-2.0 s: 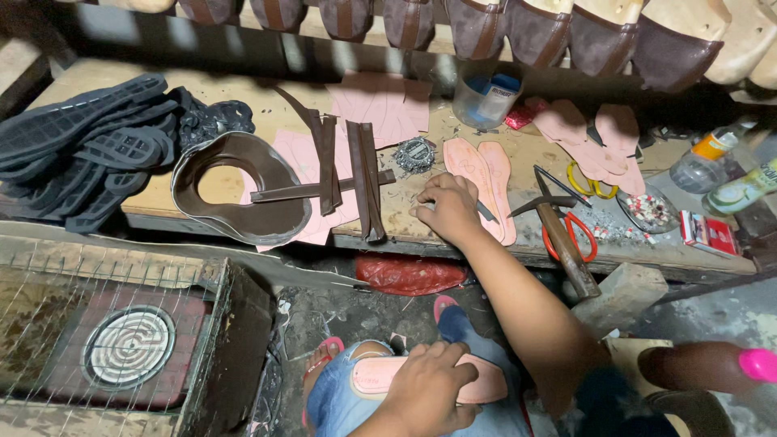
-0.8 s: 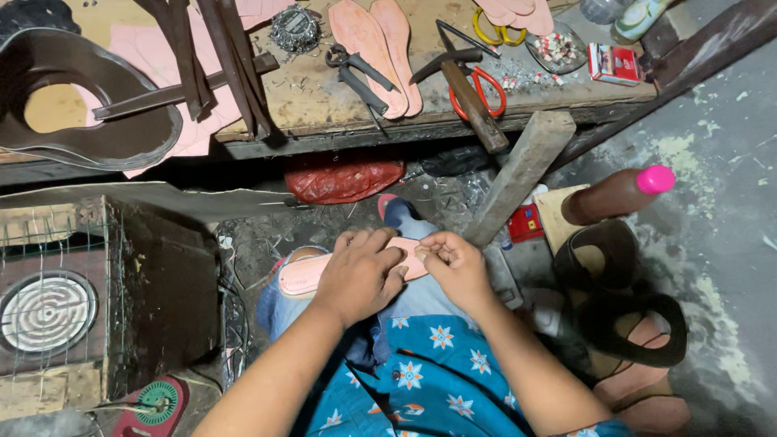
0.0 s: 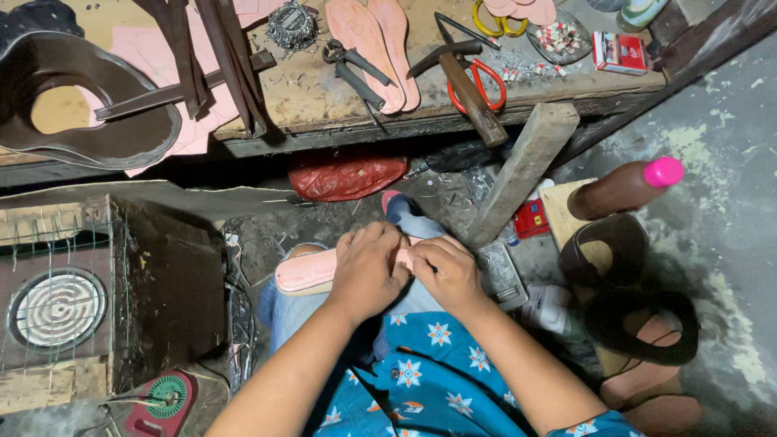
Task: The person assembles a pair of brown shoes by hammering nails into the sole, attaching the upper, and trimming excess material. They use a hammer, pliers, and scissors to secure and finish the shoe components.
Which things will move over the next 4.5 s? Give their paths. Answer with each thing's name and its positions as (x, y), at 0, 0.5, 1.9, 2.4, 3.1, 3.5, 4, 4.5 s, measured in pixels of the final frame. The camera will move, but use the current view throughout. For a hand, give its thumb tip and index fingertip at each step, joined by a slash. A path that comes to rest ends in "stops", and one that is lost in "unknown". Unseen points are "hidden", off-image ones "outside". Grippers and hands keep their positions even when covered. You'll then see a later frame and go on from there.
wooden-handled hammer: (467, 93) (467, 93) (470, 287) (460, 288) (465, 288) (464, 291) (461, 283) (478, 274)
left hand: (403, 268)/(403, 246) (407, 260)/(409, 253) (412, 258)/(407, 257) (407, 260)/(404, 260) (411, 286)/(399, 243) stops
right hand: (416, 256)/(415, 252) (430, 256)/(424, 240) (465, 317)/(475, 271) (464, 319)/(473, 275) (461, 319)/(470, 276) (464, 317)/(473, 275) (464, 312)/(460, 295) (473, 299)/(466, 296)

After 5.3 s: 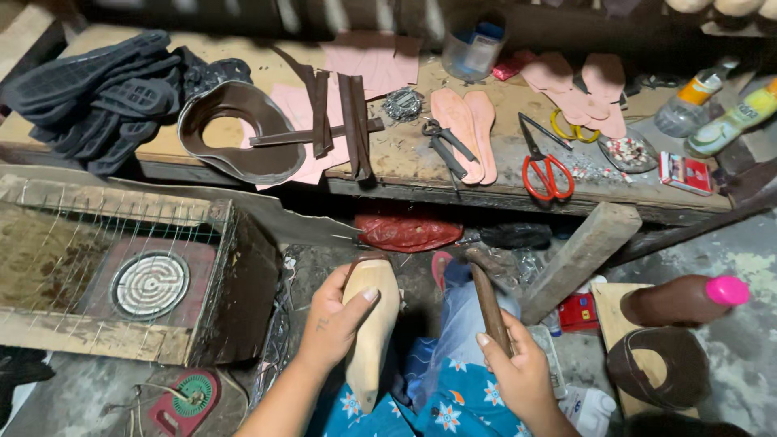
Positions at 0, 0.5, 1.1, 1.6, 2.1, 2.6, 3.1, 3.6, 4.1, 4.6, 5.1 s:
wooden shoe last with pink insole: (371, 330) (353, 316) (325, 299) (356, 292) (369, 296) (374, 285) (357, 295) (358, 301) (344, 264) (349, 271) (355, 276)
wooden-handled hammer: (489, 306) (534, 187) (542, 157) (538, 166) (538, 166) (538, 166) (538, 166) (543, 153) (464, 326) (457, 351) (447, 367)
left hand: (373, 293)/(376, 268) (339, 266)/(345, 257) (282, 249)/(309, 244) (308, 255)/(333, 249) (339, 272)/(368, 276) (353, 291)/(344, 250) (388, 323)/(348, 243) (388, 329)/(344, 253) (378, 278)/(314, 223) (383, 284)/(318, 231) (384, 291)/(325, 235)
right hand: (482, 341)/(490, 312) (528, 214)/(555, 190) (540, 178)/(560, 155) (418, 349)/(411, 269) (375, 330)/(382, 282) (386, 324)/(388, 276) (427, 278)/(414, 247) (535, 166)/(557, 150) (472, 332)/(450, 305) (462, 355)/(447, 327) (447, 371)/(433, 347)

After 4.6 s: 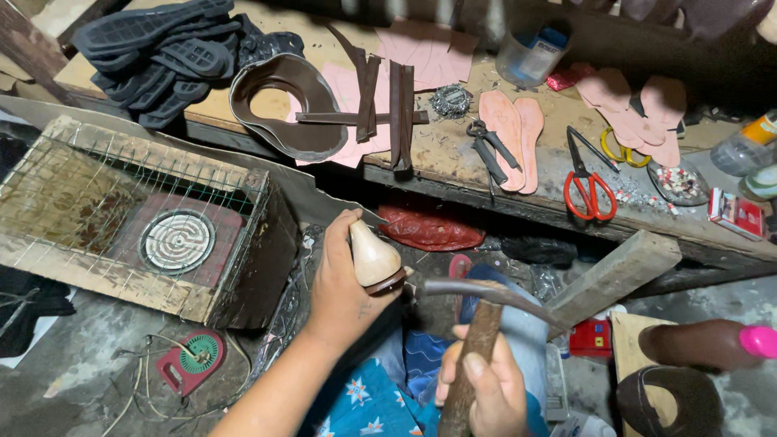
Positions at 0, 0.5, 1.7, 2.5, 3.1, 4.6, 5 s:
wooden shoe last with pink insole: (375, 257) (381, 263) (403, 301) (390, 306) (382, 315) (432, 310) (432, 311)
wooden-handled hammer: (474, 354) (459, 369) (461, 329) (513, 213) (569, 176) (578, 188) (578, 188)
left hand: (406, 276)/(352, 213) (406, 283)/(358, 218) (420, 357)/(401, 249) (409, 331)/(392, 261) (405, 351)/(389, 293) (310, 171)/(303, 168) (259, 95)/(256, 111)
right hand: (474, 360)/(462, 330) (455, 373)/(444, 346) (436, 322)/(447, 296) (502, 220)/(511, 199) (548, 172)/(562, 152) (488, 307)/(493, 298) (488, 295)/(496, 284)

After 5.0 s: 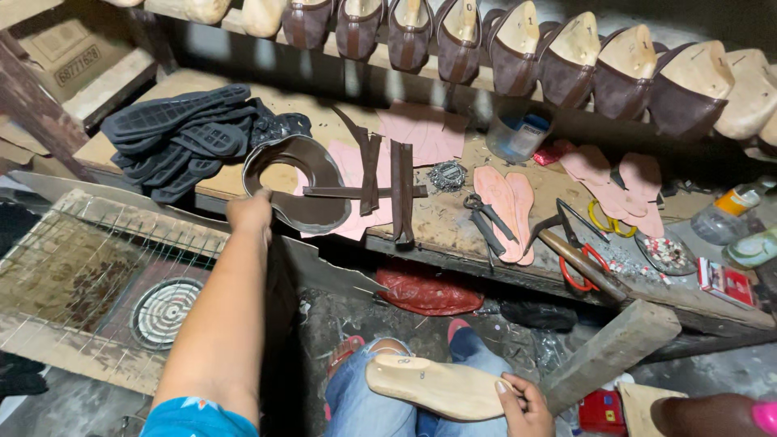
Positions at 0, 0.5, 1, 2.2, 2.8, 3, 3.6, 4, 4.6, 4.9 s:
wooden shoe last with pink insole: (437, 387) (435, 386) (376, 371) (426, 380) (430, 382) (430, 382) (437, 384) stops
brown leather shoe upper: (295, 185) (226, 164) (357, 388) (339, 287) (393, 319) (398, 324) (412, 345) (444, 353) (437, 355) (433, 360)
brown leather shoe upper: (297, 187) (233, 179) (360, 394) (342, 294) (397, 325) (401, 329) (414, 350) (448, 359) (442, 362) (438, 367)
left hand: (268, 170)/(264, 184) (191, 183)/(193, 161) (331, 325)/(328, 308) (258, 320)/(285, 287) (314, 342)/(316, 297) (318, 347)/(319, 297) (324, 360)/(343, 325) (376, 415)/(369, 339) (368, 409)/(369, 338) (363, 416)/(364, 337)
right hand: (494, 368)/(501, 355) (496, 375)/(498, 366) (473, 381)/(447, 358) (500, 377)/(495, 367) (502, 376)/(497, 365) (500, 373)/(496, 363) (482, 385)/(470, 364) (483, 374)/(472, 355) (482, 380)/(471, 358) (478, 382)/(470, 364)

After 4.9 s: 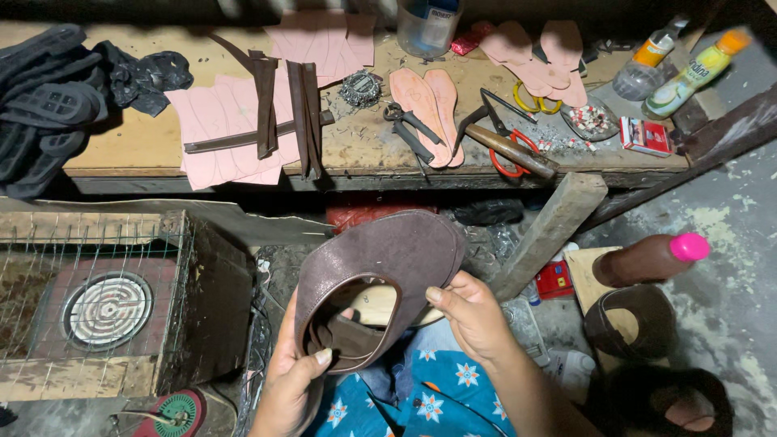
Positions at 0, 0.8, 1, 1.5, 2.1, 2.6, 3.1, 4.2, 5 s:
brown leather shoe upper: (378, 286) (373, 310) (315, 290) (320, 275) (319, 287) (276, 250) (266, 250) (275, 272) (267, 255)
brown leather shoe upper: (384, 291) (458, 274) (530, 253) (583, 85) (549, 94) (558, 119) (551, 174) (519, 202) (504, 208)
left hand: (327, 356)/(313, 283) (299, 338)/(316, 295) (254, 342)/(265, 298) (274, 346)/(242, 291) (299, 356)/(243, 298) (221, 333)/(241, 305) (218, 331)/(242, 304) (291, 345)/(221, 308) (217, 333)/(247, 310)
right hand: (435, 292)/(425, 278) (502, 254)/(491, 255) (594, 233)/(578, 217) (619, 95)/(626, 86) (581, 106)/(590, 102) (600, 146)/(605, 143) (606, 193)/(608, 187) (569, 211)/(567, 205) (556, 212)/(552, 206)

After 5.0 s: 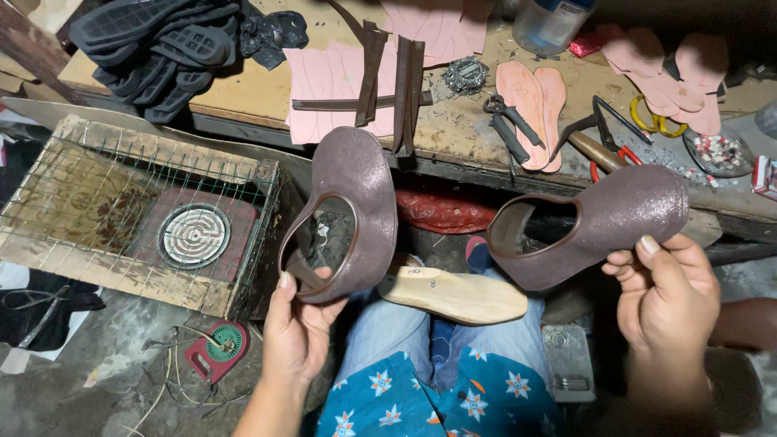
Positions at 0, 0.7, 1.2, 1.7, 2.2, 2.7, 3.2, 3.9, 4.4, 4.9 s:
brown leather shoe upper: (344, 216) (357, 225) (307, 191) (288, 71) (310, 78) stops
brown leather shoe upper: (589, 226) (582, 231) (588, 235) (581, 250) (545, 237) (442, 252) (439, 269) (442, 265) (424, 259) (384, 222)
left hand: (285, 276)/(313, 262) (293, 294)/(307, 256) (270, 266)/(278, 243) (312, 134)/(261, 94) (417, 224)/(426, 206) (373, 280)/(367, 235) (377, 310)/(365, 247) (357, 267)/(375, 260) (336, 257)/(370, 273) (316, 261)/(348, 251)
right hand: (650, 243)/(647, 236) (639, 251)/(640, 243) (649, 255)/(646, 248) (637, 269)/(640, 259) (621, 269)/(613, 252) (539, 277)/(535, 266) (538, 280)/(532, 269) (543, 262)/(528, 246) (511, 239)/(492, 217) (537, 421)/(509, 408)

